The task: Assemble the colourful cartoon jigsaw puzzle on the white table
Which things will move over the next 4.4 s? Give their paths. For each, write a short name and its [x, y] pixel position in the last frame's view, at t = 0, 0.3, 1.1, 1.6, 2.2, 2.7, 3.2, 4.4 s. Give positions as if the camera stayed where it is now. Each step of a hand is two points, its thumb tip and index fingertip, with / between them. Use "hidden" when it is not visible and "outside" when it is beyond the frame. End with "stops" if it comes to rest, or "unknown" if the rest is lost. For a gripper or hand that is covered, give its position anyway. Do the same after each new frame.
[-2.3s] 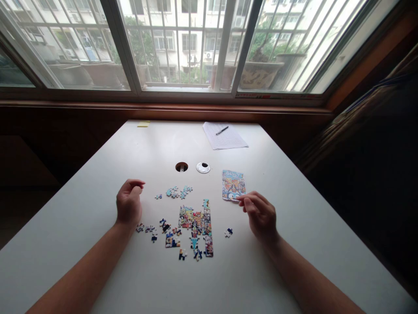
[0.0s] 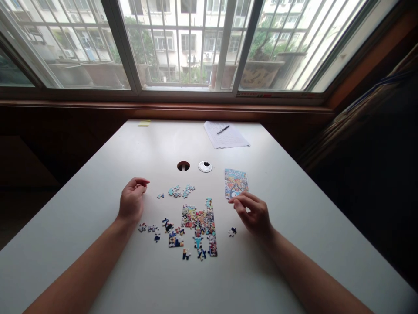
light blue puzzle piece: [176, 194] [176, 194] [176, 194] [176, 194] [176, 194] [178, 195] [181, 197] [185, 201]
left hand: [147, 188]/[147, 182] [146, 188]/[147, 182] [148, 186]/[146, 182] [144, 188]/[145, 182] [172, 196]/[175, 190] [175, 196]/[177, 194] [178, 198]/[179, 197] [181, 202]/[183, 202]
right hand: [236, 202]/[230, 205] [235, 203]/[229, 206] [234, 205]/[228, 208] [232, 206]/[226, 208] [231, 207]/[226, 210] stops

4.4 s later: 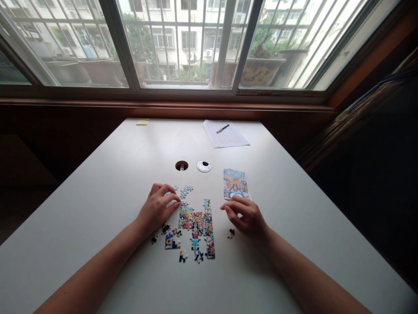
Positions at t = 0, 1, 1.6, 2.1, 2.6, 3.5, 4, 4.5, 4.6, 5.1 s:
left hand: [179, 202]/[181, 202] [179, 199]/[180, 199] [165, 194]/[169, 189] [168, 194]/[171, 190] [166, 193]/[168, 191] [159, 198]/[160, 194] [160, 197]/[160, 197] [163, 199]/[161, 201] [162, 200]/[160, 202] [167, 203]/[167, 200]

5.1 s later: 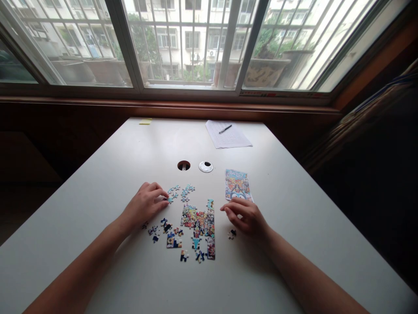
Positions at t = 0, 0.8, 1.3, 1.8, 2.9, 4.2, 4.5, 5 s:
turquoise puzzle piece: [170, 200] [178, 204] [179, 204] [178, 204] [184, 210] stops
left hand: [168, 202]/[168, 199] [176, 204]/[178, 203] [176, 203]/[178, 203] [176, 203]/[178, 202] [182, 203]/[183, 203] [156, 187]/[158, 186] [158, 189]/[161, 188] [165, 189]/[169, 186]
right hand: [228, 210]/[222, 213] [228, 210]/[222, 213] [227, 210]/[222, 213] [226, 211]/[220, 214] [215, 236]/[201, 227] [226, 216]/[217, 214] stops

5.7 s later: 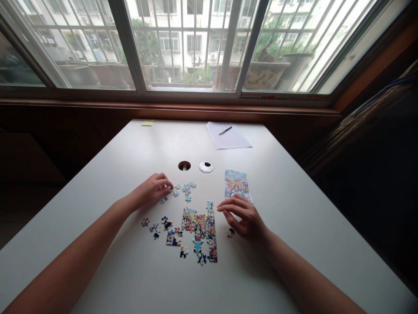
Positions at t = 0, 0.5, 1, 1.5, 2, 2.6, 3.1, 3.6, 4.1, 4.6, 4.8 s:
left hand: [170, 190]/[173, 189] [174, 188]/[175, 187] [175, 188]/[175, 189] [170, 184]/[175, 184] [165, 190]/[172, 187] [169, 193]/[174, 191] [162, 199]/[166, 198] [160, 201]/[165, 200] [164, 201]/[162, 200] [154, 205]/[157, 205] [145, 221]/[151, 218]

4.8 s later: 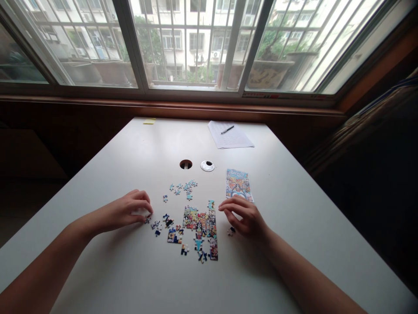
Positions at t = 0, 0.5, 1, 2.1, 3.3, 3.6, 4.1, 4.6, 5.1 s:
multicoloured puzzle piece: [148, 218] [147, 216] [153, 207] [158, 203] stops
left hand: [146, 219]/[152, 216] [145, 218]/[149, 217] [150, 204]/[159, 200] [155, 200]/[159, 198] [150, 215]/[153, 212] [151, 228]/[156, 220] [155, 226]/[159, 219] [155, 222]/[158, 218] [154, 220]/[157, 218]

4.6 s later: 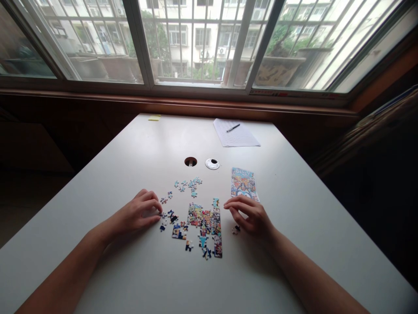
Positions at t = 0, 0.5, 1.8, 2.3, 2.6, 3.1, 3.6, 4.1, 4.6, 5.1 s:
left hand: [159, 217]/[162, 214] [158, 216]/[161, 213] [158, 210]/[159, 211] [157, 210]/[160, 210] [157, 209]/[160, 209] [156, 208]/[159, 209] [156, 208]/[159, 209] [156, 207]/[158, 209] [156, 205]/[159, 203] [162, 202]/[165, 200]

